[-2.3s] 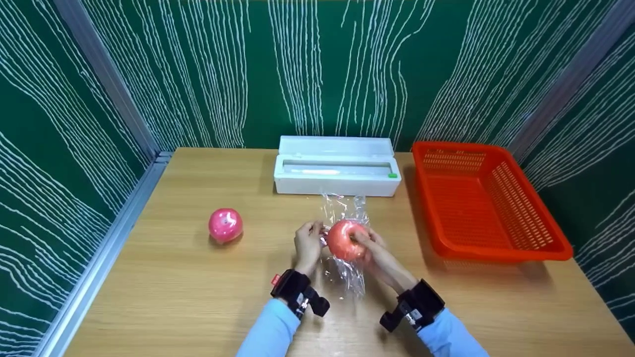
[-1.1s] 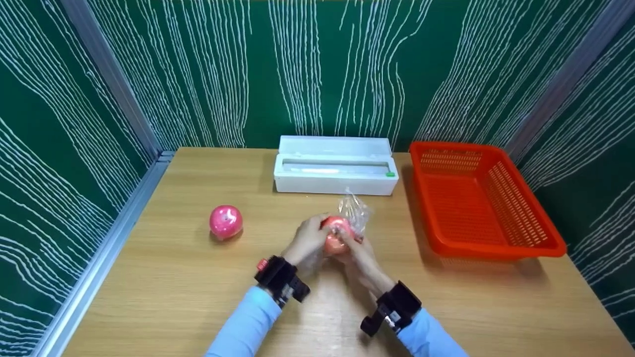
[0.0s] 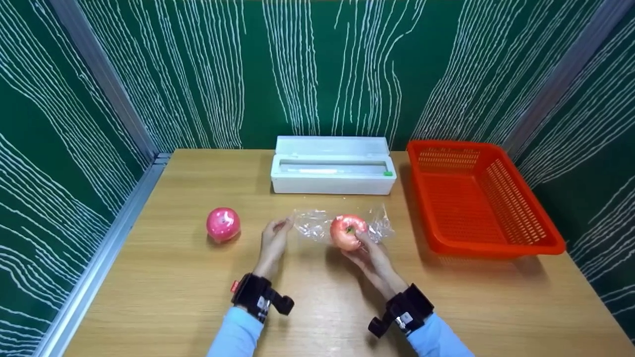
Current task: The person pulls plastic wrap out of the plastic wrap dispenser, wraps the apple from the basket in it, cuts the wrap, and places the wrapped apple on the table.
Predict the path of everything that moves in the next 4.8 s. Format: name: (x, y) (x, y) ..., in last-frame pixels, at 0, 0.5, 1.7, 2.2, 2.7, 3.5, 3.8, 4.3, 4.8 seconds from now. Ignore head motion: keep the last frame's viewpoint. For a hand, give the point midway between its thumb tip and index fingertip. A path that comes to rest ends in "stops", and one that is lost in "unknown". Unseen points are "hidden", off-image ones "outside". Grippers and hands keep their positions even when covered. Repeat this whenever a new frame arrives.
red apple: (348, 232) (342, 235) (340, 238) (335, 239) (335, 235) (328, 238) (331, 233) (322, 242) (319, 242)
sheet of clear plastic wrap: (342, 226) (340, 228) (348, 233) (359, 231) (358, 227) (352, 230) (355, 227) (348, 237) (351, 235)
left hand: (303, 218) (313, 208) (317, 217) (340, 218) unknown
right hand: (367, 230) (360, 233) (361, 233) (355, 234) (356, 230) (349, 235) (354, 232) (375, 229) (386, 210)

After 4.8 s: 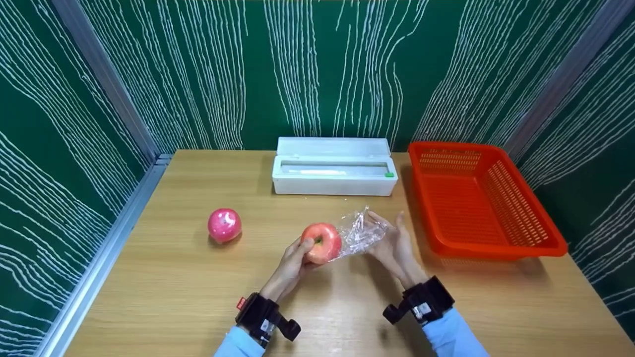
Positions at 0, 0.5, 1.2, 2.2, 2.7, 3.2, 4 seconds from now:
red apple: (320, 243) (310, 242) (320, 243) (342, 248) (344, 246) (337, 241) (337, 240)
sheet of clear plastic wrap: (352, 236) (342, 240) (346, 242) (347, 246) (346, 244) (338, 240) (337, 239)
left hand: (330, 233) (320, 234) (329, 236) (346, 244) (350, 241) (343, 234) (339, 230)
right hand: (387, 212) (379, 227) (383, 215) (380, 215) (356, 220) (365, 209) (350, 228)

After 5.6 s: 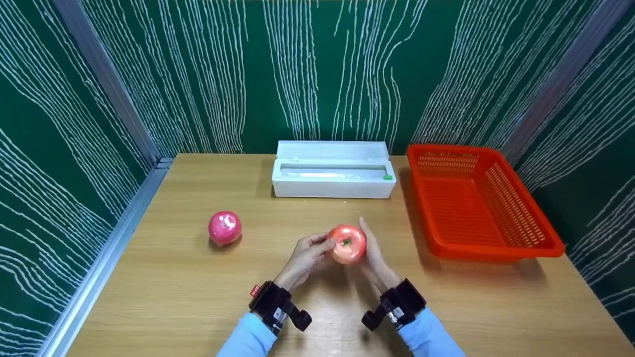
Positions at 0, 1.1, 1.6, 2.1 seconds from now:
red apple: (346, 244) (351, 245) (318, 246) (251, 251)
sheet of clear plastic wrap: (346, 244) (351, 245) (318, 246) (251, 251)
left hand: (348, 235) (358, 244) (325, 244) (262, 250)

